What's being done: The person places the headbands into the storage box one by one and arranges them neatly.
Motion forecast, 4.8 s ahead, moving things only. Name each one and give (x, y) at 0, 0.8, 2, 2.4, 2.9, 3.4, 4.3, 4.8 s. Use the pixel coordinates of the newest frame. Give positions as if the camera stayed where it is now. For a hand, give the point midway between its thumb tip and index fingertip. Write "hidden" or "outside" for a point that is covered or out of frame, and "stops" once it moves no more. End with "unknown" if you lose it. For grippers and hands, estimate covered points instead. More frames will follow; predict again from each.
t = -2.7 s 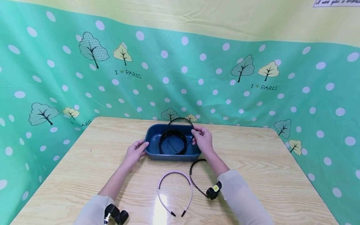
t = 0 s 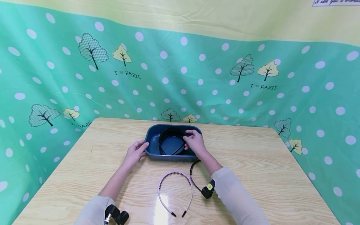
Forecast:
right hand: (182, 134) (182, 135) (182, 134) (183, 134) (192, 135) (199, 137) (207, 146) (207, 157)

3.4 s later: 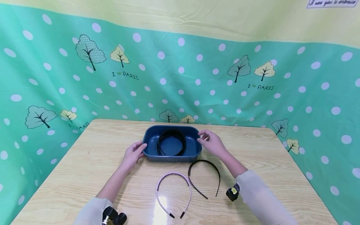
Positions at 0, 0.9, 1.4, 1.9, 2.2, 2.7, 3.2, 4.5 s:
black patterned headband: (204, 176) (204, 176) (204, 176) (204, 176) (205, 176) (206, 177) (210, 173) (223, 152)
right hand: (196, 137) (205, 146) (205, 157) (203, 162) (203, 163) (205, 163) (210, 160) (228, 142)

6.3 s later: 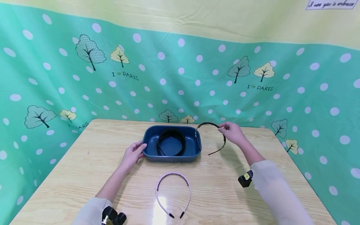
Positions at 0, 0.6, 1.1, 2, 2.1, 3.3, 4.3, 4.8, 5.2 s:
black patterned headband: (211, 137) (207, 134) (204, 132) (195, 131) (194, 131) (186, 133) (180, 136) (178, 136) (177, 137)
right hand: (218, 128) (215, 125) (212, 124) (203, 123) (202, 123) (194, 124) (186, 126) (185, 126) (183, 127)

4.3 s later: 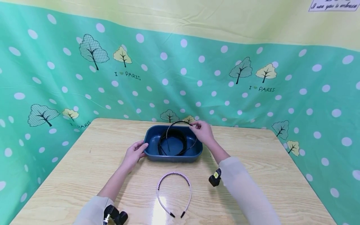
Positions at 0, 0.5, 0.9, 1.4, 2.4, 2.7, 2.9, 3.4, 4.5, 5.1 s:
black patterned headband: (182, 136) (180, 136) (179, 137) (177, 138) (176, 139) stops
right hand: (188, 126) (186, 126) (185, 127) (183, 127) (182, 129) (181, 129) (180, 129) stops

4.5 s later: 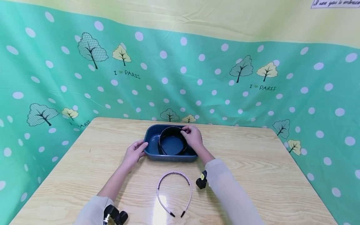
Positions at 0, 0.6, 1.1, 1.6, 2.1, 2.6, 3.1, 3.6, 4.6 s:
right hand: (179, 131) (179, 131) (179, 130) (179, 128) (180, 131) (179, 139) (178, 146) (177, 154) (171, 170)

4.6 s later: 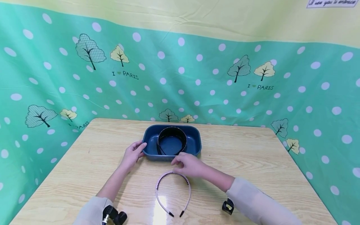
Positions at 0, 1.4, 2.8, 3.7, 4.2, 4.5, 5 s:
pale purple headband: (173, 192) (174, 192) (175, 194) (174, 189) (176, 183) (177, 179) (178, 172)
right hand: (170, 170) (167, 176) (170, 175) (169, 170) (171, 164) (173, 160) (176, 154)

